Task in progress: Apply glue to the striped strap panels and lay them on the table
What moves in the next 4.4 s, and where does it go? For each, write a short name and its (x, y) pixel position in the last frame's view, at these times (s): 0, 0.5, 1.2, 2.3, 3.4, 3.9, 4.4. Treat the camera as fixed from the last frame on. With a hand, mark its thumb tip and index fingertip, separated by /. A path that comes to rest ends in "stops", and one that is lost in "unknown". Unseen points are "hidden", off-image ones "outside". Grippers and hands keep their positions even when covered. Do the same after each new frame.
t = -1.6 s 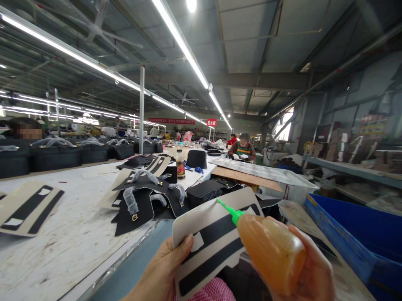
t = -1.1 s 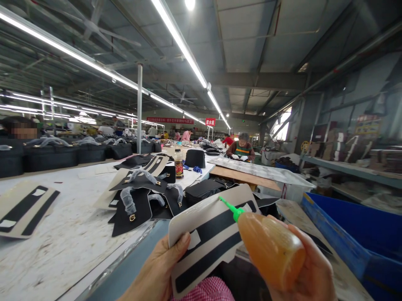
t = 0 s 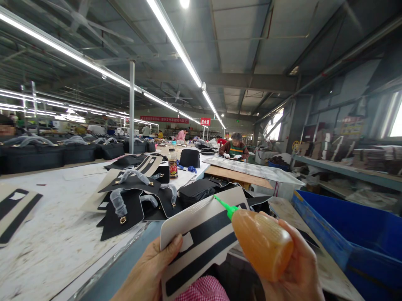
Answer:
amber glue bottle with green nozzle: (261, 241) (263, 239) (271, 231) (284, 231) (286, 235) (275, 236) (260, 243)
left hand: (188, 230)/(191, 227) (189, 232)/(192, 229) (187, 234)/(189, 231) (194, 247)/(186, 231) (186, 227)/(186, 218) (188, 235)/(185, 221) (187, 237)/(183, 224)
right hand: (246, 249)/(281, 222) (250, 247)/(285, 223) (259, 239)/(290, 220) (269, 235)/(304, 219) (269, 241)/(310, 222) (261, 244)/(294, 222) (249, 252)/(282, 227)

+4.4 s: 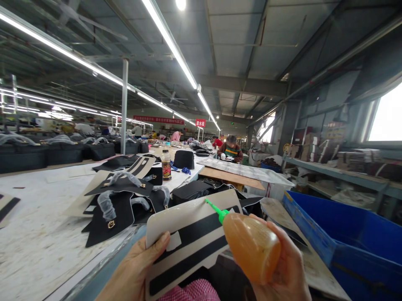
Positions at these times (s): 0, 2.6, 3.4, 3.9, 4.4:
amber glue bottle with green nozzle: (249, 244) hidden hidden (266, 225) (234, 219)
beige panel with black stripes: (193, 240) outside stops
beige panel with black stripes: (119, 183) (119, 183) (119, 187) (162, 167) hidden

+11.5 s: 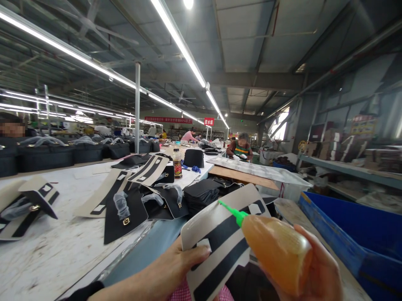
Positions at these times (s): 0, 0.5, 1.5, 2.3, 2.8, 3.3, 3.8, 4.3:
amber glue bottle with green nozzle: hidden (279, 242) (285, 233) (286, 233) (285, 237) (296, 234) (296, 234) (309, 238)
left hand: (214, 249)/(218, 246) (212, 247)/(214, 241) (215, 246)/(214, 235) (211, 242)/(209, 232) (212, 243)/(212, 245) (213, 241)/(214, 243) (207, 238)/(212, 233) (208, 239)/(211, 232)

